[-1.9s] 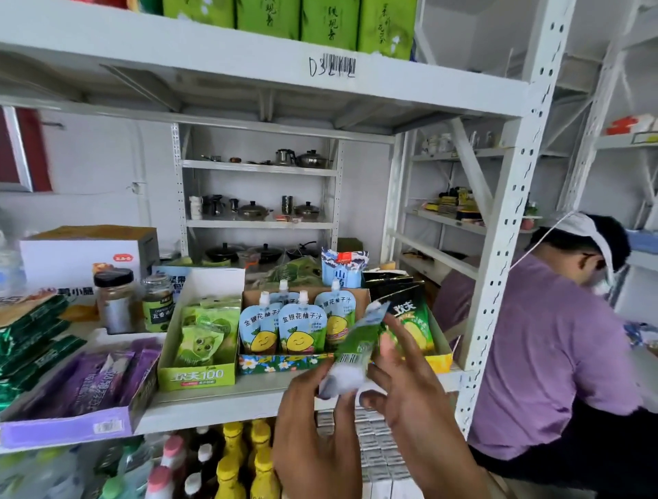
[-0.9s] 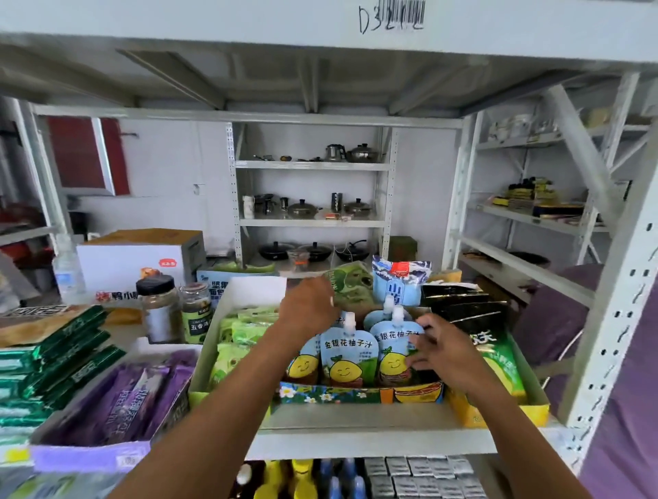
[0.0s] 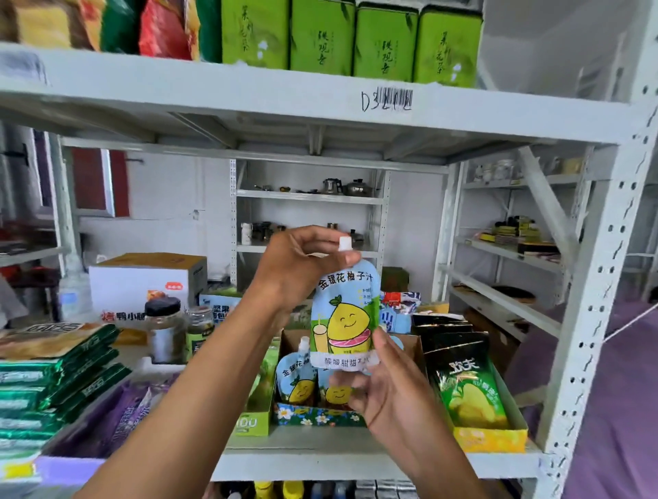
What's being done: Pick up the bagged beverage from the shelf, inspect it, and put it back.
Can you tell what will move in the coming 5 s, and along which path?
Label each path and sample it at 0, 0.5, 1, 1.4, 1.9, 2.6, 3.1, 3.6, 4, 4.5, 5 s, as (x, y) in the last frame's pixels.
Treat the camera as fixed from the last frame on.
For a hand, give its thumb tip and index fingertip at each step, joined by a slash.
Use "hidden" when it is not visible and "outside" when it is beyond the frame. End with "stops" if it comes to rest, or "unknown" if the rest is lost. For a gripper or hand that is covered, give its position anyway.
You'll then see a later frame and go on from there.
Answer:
blue spouted juice pouch: (344, 314) (331, 329) (335, 306) (348, 288) (341, 295) (310, 344) stops
blue spouted juice pouch: (380, 351) (380, 351) (380, 351) (380, 351) (380, 351) (382, 332) (347, 287) (337, 277) (351, 285) (379, 290) (378, 349)
left hand: (358, 255)/(349, 241) (329, 262)/(346, 248) (326, 246)/(326, 247) (327, 240)/(331, 237) (348, 264)/(341, 264) (310, 310)/(318, 319) (331, 308)/(333, 296) (308, 303)/(315, 283) (318, 327)/(335, 282) (346, 323)/(336, 300) (334, 354)/(345, 344)
right hand: (367, 333)/(339, 333) (335, 373)/(315, 338) (342, 331)/(371, 296) (353, 323)/(327, 310) (395, 308)/(385, 304) (380, 305)/(381, 304) (379, 231)/(379, 234) (375, 255)/(368, 267) (384, 291)/(374, 264) (380, 267)/(387, 266) (375, 340)/(380, 334)

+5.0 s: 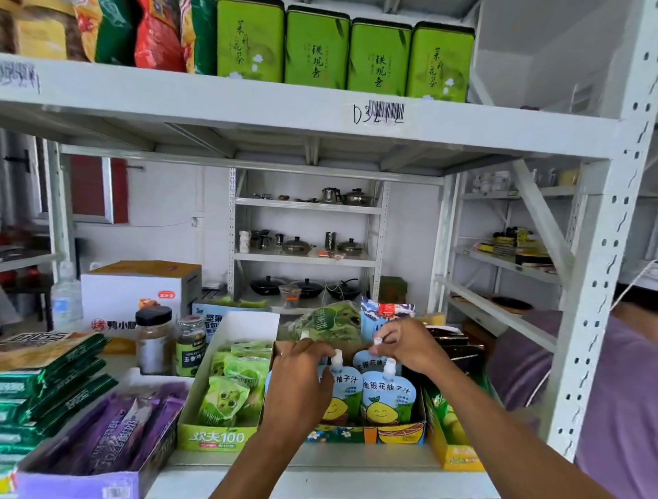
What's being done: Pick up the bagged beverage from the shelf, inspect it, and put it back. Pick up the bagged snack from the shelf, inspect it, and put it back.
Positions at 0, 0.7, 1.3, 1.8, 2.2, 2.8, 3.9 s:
blue yam chips bag: (385, 319) (376, 284) (314, 283) (351, 301) (355, 298) (391, 298) (388, 328)
bunch of green mango candy bags: (450, 414) (450, 414) (450, 414) (450, 414) (450, 414) (450, 414) (471, 403)
left hand: (326, 367)/(337, 357) (341, 360)/(349, 351) (325, 319)/(331, 313) (340, 345)/(345, 312) (361, 349)/(331, 329) (336, 358)/(333, 342) (431, 434)/(442, 423)
right hand: (368, 353)/(373, 347) (401, 273)/(415, 268) (387, 247)/(387, 256) (394, 240)/(354, 253) (401, 243)/(359, 259) (387, 293)/(395, 287) (453, 402)/(474, 356)

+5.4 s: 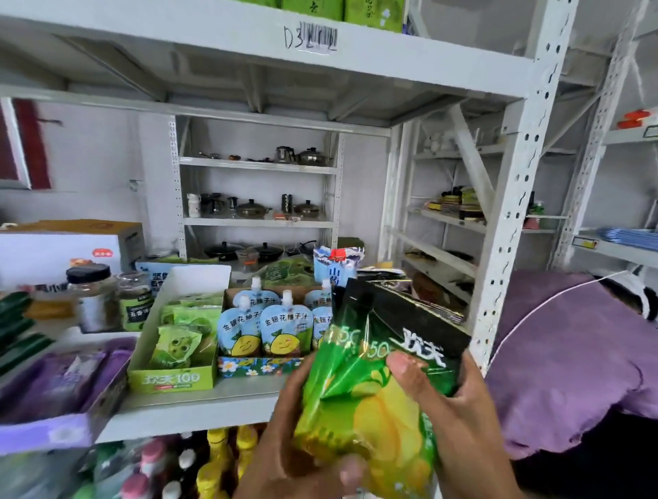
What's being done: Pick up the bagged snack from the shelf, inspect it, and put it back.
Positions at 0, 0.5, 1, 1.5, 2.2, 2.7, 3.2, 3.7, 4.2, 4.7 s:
bunch of green mango candy bags: (378, 391) (306, 492) outside (304, 488) (326, 454) (325, 483) (308, 478) (385, 424) (412, 293) (419, 325)
left hand: (388, 487)/(338, 350) outside/(286, 443) outside/(260, 473) (240, 490)/(202, 449) (235, 473)/(270, 460) outside (249, 481)/(244, 466) (407, 474)/(379, 408) (406, 322)/(388, 284) (409, 336)/(395, 272)
right hand: (392, 368)/(411, 324) (320, 488)/(330, 440) outside/(331, 456) (392, 455)/(371, 443) (398, 464)/(369, 468) (424, 444)/(407, 430) (386, 457)/(374, 451) (389, 425)/(406, 384) (410, 301)/(414, 280) (432, 319)/(418, 292)

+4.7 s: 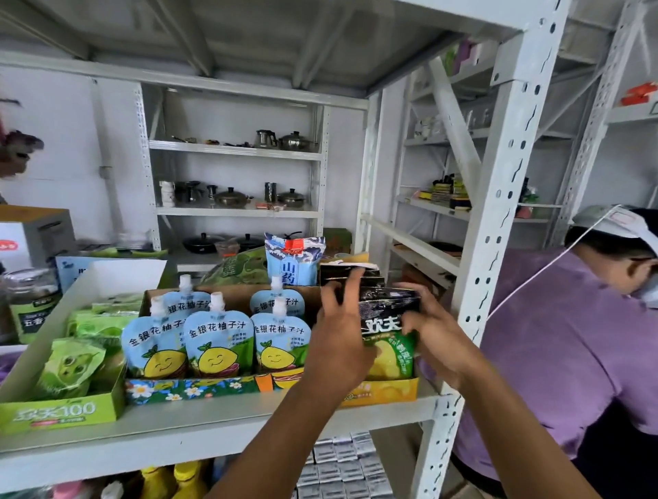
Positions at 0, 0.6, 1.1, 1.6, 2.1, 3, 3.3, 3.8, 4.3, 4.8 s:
bunch of green mango candy bags: (382, 337) (386, 343) (387, 342) (388, 344) (386, 342) (334, 395) stops
bunch of green mango candy bags: (347, 275) (350, 283) (349, 284) (347, 288) (353, 278) (354, 272) (335, 323) (283, 328) (275, 321) (249, 298)
left hand: (375, 349)/(359, 268) (351, 346)/(355, 287) (355, 347)/(357, 291) (357, 348)/(357, 291) (356, 346)/(357, 291) (378, 325)/(288, 179) (348, 385)/(326, 298) (318, 362)/(296, 322) (241, 294)/(271, 291) (168, 286)/(202, 294)
right hand: (403, 327)/(387, 292) (348, 290)/(348, 263) (360, 298)/(364, 271) (364, 300)/(353, 273) (364, 297)/(359, 280) (372, 253)/(377, 232) (317, 271)/(338, 253) (271, 291)/(322, 259) (321, 328)/(309, 316) (351, 280)/(330, 273)

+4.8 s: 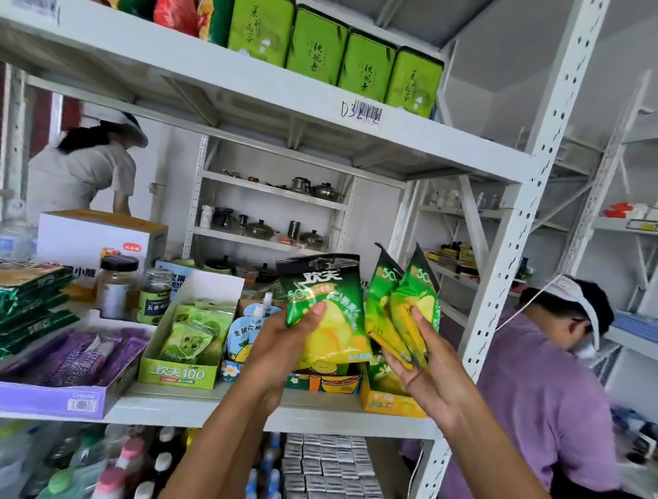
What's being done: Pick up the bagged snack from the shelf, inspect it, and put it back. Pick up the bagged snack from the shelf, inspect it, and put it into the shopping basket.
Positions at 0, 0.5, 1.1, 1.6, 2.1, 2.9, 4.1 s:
bunch of green mango candy bags: (360, 312) (373, 296) (381, 295) (369, 328) (418, 333) (404, 348) (398, 359)
left hand: (326, 298)/(329, 305) (304, 289)/(327, 297) (335, 289)/(321, 280) (357, 340)/(350, 310) (412, 336)/(405, 322) (405, 404)/(407, 385) (385, 414)/(394, 390)
right hand: (410, 313)/(395, 306) (412, 315)/(379, 302) (405, 303)/(407, 289) (364, 342)/(369, 325) (419, 334)/(411, 333) (394, 350)/(395, 352) (391, 330)/(408, 305)

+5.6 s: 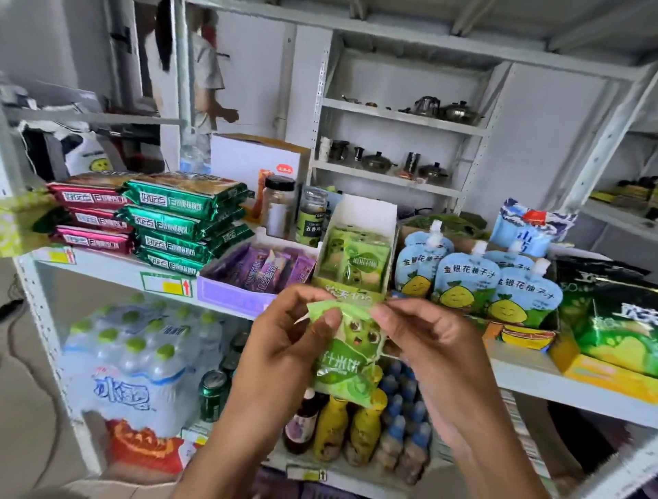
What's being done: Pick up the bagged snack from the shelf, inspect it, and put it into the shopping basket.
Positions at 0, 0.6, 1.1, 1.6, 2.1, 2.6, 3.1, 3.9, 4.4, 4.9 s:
small light green rice cracker packet: (344, 350) (353, 379) (361, 335) (362, 330) (381, 364) (365, 354) (363, 378) outside outside hidden
left hand: (339, 310)/(338, 306) (335, 332)/(337, 350) (343, 334)/(339, 324) (332, 326)/(332, 337) (376, 366)/(378, 331) (345, 336)/(341, 332) (351, 341)/(346, 337) outside outside (336, 390)/(336, 394)
right hand: (374, 313)/(372, 308) (390, 329)/(385, 341) (416, 346)/(415, 350) (419, 354)/(417, 320) (372, 367)/(377, 319) (363, 369)/(370, 337) (392, 325)/(375, 336) outside outside (364, 387)/(356, 386)

